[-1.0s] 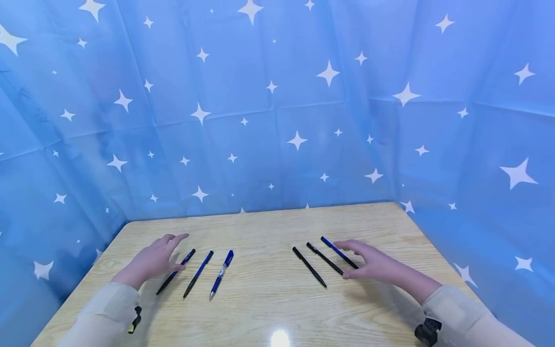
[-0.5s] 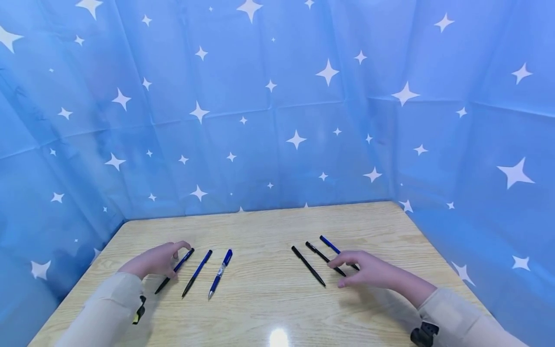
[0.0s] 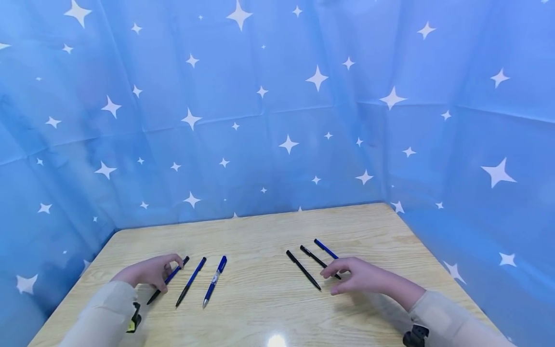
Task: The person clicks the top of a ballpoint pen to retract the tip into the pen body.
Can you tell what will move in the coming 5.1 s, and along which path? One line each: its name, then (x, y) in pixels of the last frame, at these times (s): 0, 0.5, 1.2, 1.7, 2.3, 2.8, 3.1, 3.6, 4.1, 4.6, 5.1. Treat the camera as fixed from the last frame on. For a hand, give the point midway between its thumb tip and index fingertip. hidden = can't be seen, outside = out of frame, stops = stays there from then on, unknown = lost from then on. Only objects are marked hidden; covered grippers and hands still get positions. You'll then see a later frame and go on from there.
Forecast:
blue and black ballpoint pen: (169, 280) (169, 280) (168, 282) (175, 277) (202, 269) (224, 268) (235, 263) (253, 255) (271, 251) (276, 251) (279, 250)
left hand: (180, 281) (177, 283) (174, 286) (181, 280) (210, 274) (233, 273) (242, 268) (260, 262) (280, 260) (286, 257) (289, 255)
right hand: (334, 283) (328, 282) (318, 275) (311, 269) (303, 264) (296, 257) (290, 250) (286, 236) (282, 232) stops

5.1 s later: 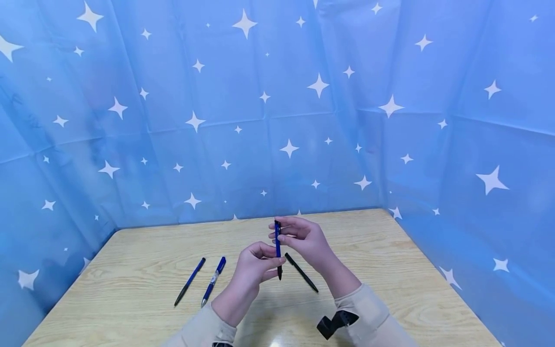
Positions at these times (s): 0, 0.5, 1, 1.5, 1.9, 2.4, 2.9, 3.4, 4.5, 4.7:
blue and black ballpoint pen: (278, 250) (280, 250) (268, 248) (242, 251) (224, 255) (200, 257) (180, 261) (172, 270) (179, 274) (181, 275)
left hand: (288, 256) (289, 255) (277, 255) (251, 257) (231, 261) (209, 260) (189, 264) (180, 275) (182, 269) (189, 269)
right hand: (282, 228) (284, 227) (289, 230) (299, 244) (311, 251) (330, 260) (342, 264) (348, 265) (345, 259) (340, 258)

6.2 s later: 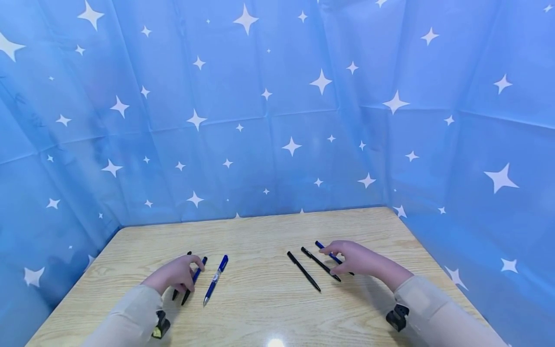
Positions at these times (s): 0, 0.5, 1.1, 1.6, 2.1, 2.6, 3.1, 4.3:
blue and black ballpoint pen: (194, 280) (201, 273) (224, 266) (246, 260) (265, 252) (277, 247) (284, 243) (290, 239)
left hand: (205, 282) (209, 274) (233, 268) (254, 261) (273, 256) (286, 251) (294, 249) (299, 247)
right hand: (332, 263) (324, 259) (309, 250) (299, 243) (290, 236) (290, 227) (292, 222) (300, 216)

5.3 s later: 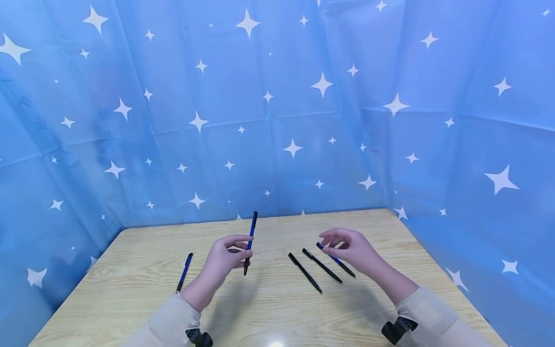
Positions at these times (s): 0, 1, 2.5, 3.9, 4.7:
blue and black ballpoint pen: (251, 243) (209, 262) (201, 276) stops
blue pen with white label: (217, 280) (217, 280) (217, 280) (218, 280) (244, 266)
left hand: (259, 245) (217, 264) (209, 271) (229, 286) (250, 272)
right hand: (328, 243) (334, 257) (334, 258) (330, 258) (310, 251)

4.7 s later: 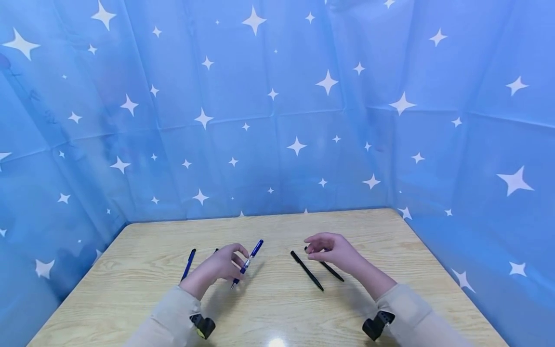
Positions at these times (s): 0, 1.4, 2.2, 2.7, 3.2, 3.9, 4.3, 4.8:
blue pen with white label: (247, 263) (283, 243) (290, 243) (290, 242) (279, 244) (254, 252) (239, 257) (226, 264)
left hand: (252, 268) (292, 251) (299, 252) (300, 251) (290, 254) (264, 258) (250, 262) (235, 272)
right hand: (313, 249) (297, 218) (295, 217) (296, 217) (303, 215) (313, 226) (315, 235) (314, 242)

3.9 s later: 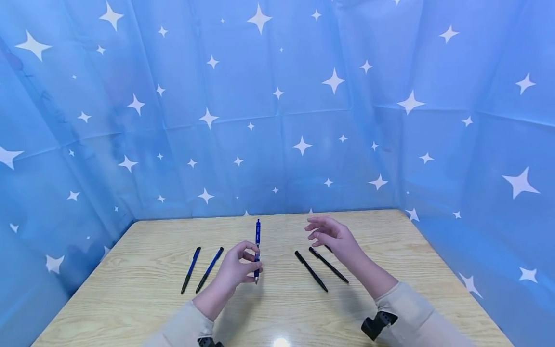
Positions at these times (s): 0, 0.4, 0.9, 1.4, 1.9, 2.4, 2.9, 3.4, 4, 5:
blue pen with white label: (258, 252) (243, 257) (230, 263) (224, 269) stops
left hand: (267, 258) (254, 262) (239, 271) (234, 276) (233, 277) (235, 271) (253, 273) (272, 281) (280, 284) (281, 282)
right hand: (317, 227) (319, 236) (318, 243) (320, 246) (323, 246) (322, 248) (316, 258) (313, 271) (312, 276) (317, 272)

